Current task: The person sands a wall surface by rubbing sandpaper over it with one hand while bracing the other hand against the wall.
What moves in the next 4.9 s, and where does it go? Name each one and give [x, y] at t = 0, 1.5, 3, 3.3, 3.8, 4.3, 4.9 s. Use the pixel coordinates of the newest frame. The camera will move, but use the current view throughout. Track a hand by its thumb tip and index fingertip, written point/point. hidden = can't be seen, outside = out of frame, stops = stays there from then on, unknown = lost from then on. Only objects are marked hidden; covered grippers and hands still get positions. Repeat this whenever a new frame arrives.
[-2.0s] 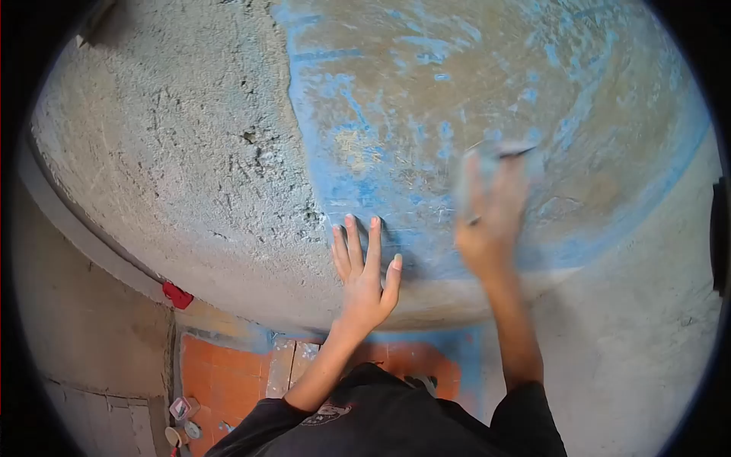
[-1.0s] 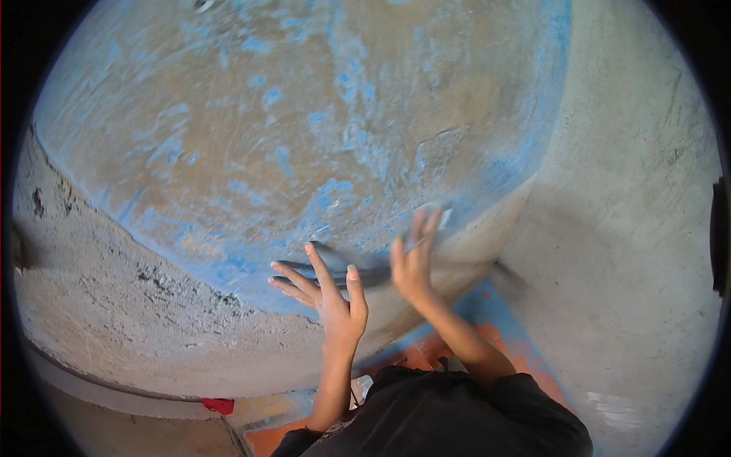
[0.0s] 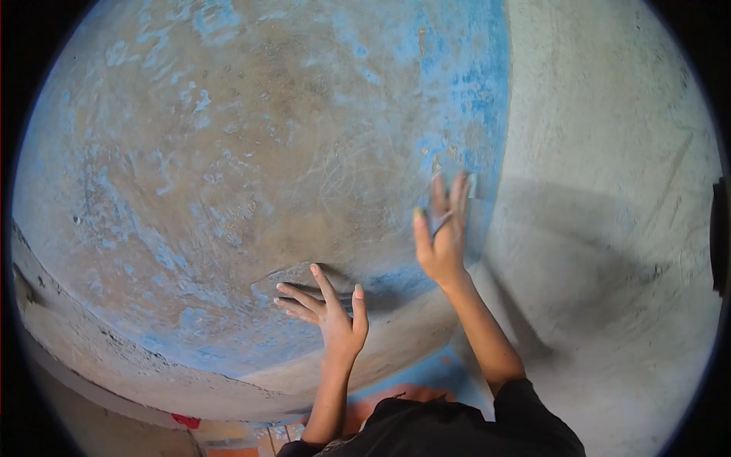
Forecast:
folded gray-blue sandpaper: [450, 201] [86, 240] [165, 337] [191, 342] [252, 328] [306, 339] [433, 260]
left hand: [357, 290]/[314, 267] [163, 337]/[141, 315] [214, 376]/[192, 355] [212, 376]/[188, 357] [212, 374]/[189, 355] [242, 361]/[215, 338] [341, 311]/[307, 285]
right hand: [415, 216]/[434, 177] [110, 261]/[77, 253] [184, 345]/[150, 336] [205, 350]/[173, 336] [236, 340]/[225, 319] [291, 347]/[290, 326] [390, 279]/[402, 251]

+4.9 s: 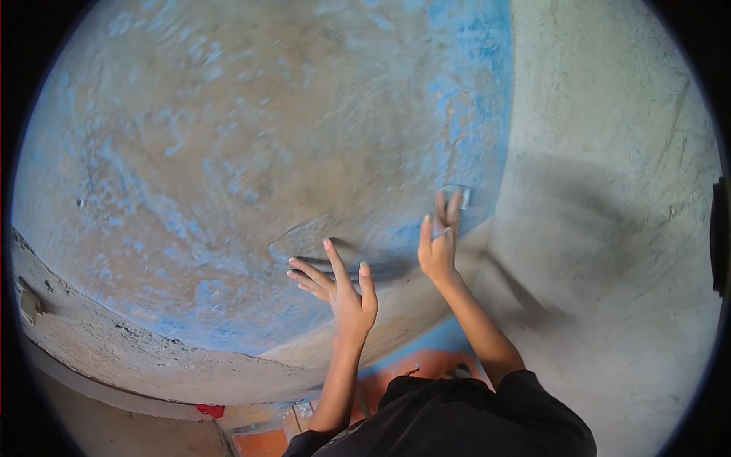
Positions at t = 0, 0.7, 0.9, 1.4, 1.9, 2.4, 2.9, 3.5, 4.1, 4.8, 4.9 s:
folded gray-blue sandpaper: [451, 209] [435, 89] [397, 91] [266, 15] [102, 236] [84, 267] [92, 268] [194, 288] [275, 326] [323, 301] [376, 265]
left hand: [364, 267]/[327, 241] [387, 205]/[362, 175] [355, 202]/[323, 171] [235, 266]/[202, 244] [192, 323]/[168, 304] unknown
right hand: [410, 232]/[420, 202] [432, 123]/[419, 76] [404, 131]/[366, 88] [262, 69]/[215, 22] [124, 241]/[89, 244] [102, 267]/[77, 275] [115, 287]/[88, 280] [206, 311]/[171, 296] [258, 328]/[266, 302] [299, 317]/[314, 289] [349, 272]/[382, 247]

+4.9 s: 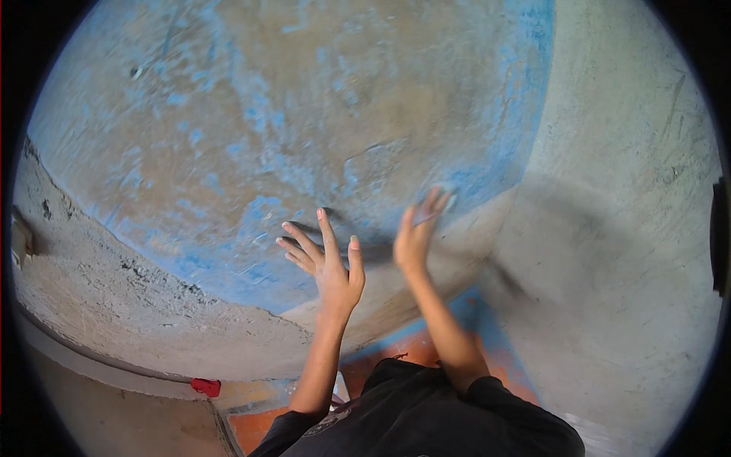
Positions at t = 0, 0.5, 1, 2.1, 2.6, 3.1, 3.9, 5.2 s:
folded gray-blue sandpaper: [434, 203] [488, 142] [503, 79] outside outside [89, 160] [119, 185] [255, 252]
left hand: [354, 242]/[321, 212] [459, 180]/[436, 146] [470, 133]/[453, 97] [301, 112]/[272, 74] [184, 206]/[155, 174] [196, 241]/[164, 214] unknown
right hand: [408, 208]/[438, 187] [473, 167]/[475, 132] [494, 95]/[497, 54] outside outside [116, 158]/[83, 187] [150, 212]/[106, 203] [255, 274]/[229, 245]

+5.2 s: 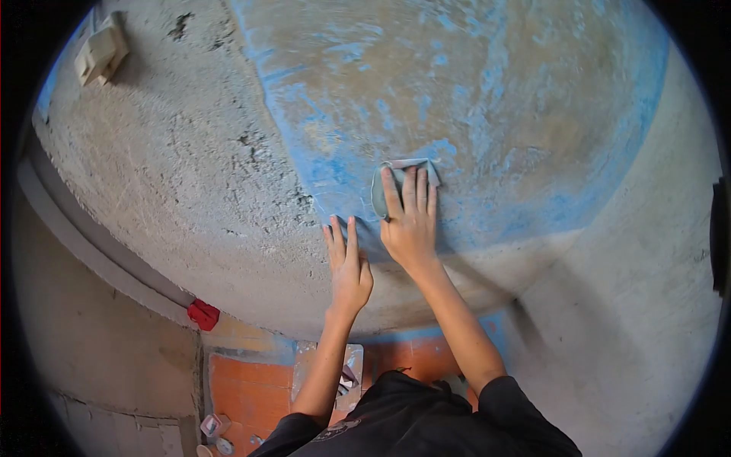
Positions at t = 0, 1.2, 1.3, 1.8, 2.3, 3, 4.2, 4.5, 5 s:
folded gray-blue sandpaper: [404, 187] [578, 199] [571, 203] [584, 203] [601, 190] [625, 138] [502, 87] [438, 154] [469, 146]
left hand: [359, 256]/[352, 220] [497, 221]/[491, 189] [516, 214]/[509, 184] unknown
right hand: [386, 210]/[387, 170] [566, 192]/[580, 189] [557, 197]/[573, 192] [567, 207]/[582, 190] [585, 191]/[599, 171] [606, 147]/[621, 124] [471, 127]/[474, 73] [419, 188]/[411, 139] [432, 174]/[448, 126]

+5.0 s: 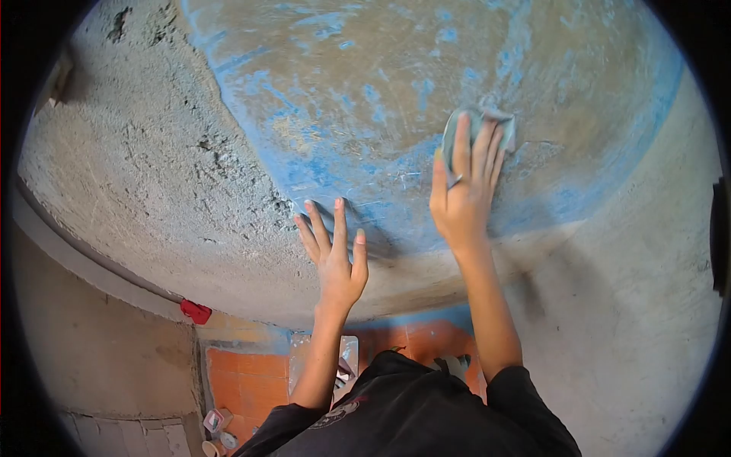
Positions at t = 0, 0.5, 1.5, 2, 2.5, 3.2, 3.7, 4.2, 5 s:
folded gray-blue sandpaper: [477, 141] [518, 200] [571, 199] [615, 176] [627, 122] hidden outside hidden hidden
left hand: [359, 236]/[338, 203] [396, 234]/[378, 196] [513, 206]/[506, 170] [578, 183]/[578, 150] [607, 113]/[613, 82] [548, 27]/outside [376, 22]/outside [358, 56]/[307, 2] [354, 83]/[285, 39]
right hand: [432, 172]/[452, 117] [479, 203]/[513, 185] [552, 194]/[571, 183] [600, 176]/[613, 161] [616, 142]/[626, 110] unknown

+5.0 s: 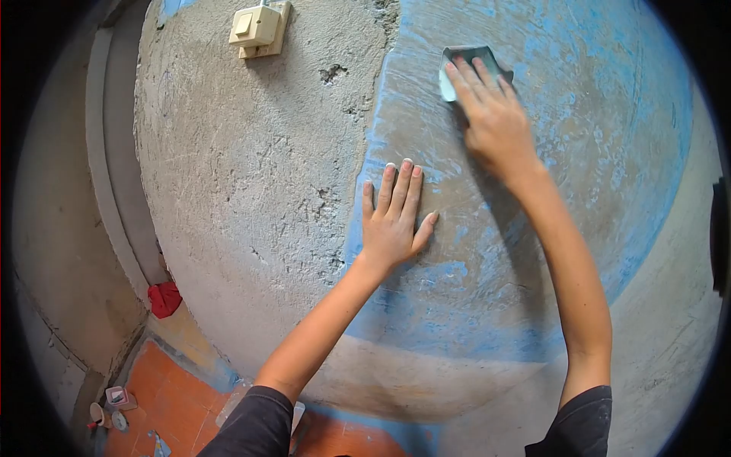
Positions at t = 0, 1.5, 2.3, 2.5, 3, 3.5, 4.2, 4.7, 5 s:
folded gray-blue sandpaper: [474, 75] [576, 217] [595, 289] [615, 287] [575, 304] [532, 311] [479, 270] [415, 321] [438, 330]
left hand: [430, 213]/[412, 170] [536, 242]/[532, 193] [564, 304]/[572, 277] [558, 306]/[564, 282] unknown
right hand: [469, 104]/[451, 65] [573, 230]/[578, 203] [582, 294]/[599, 273] [594, 290]/[613, 274] [561, 312]/[569, 294] [516, 322]/[522, 302] [448, 278]/[459, 251] [415, 331]/[419, 305] [425, 334]/[439, 314]

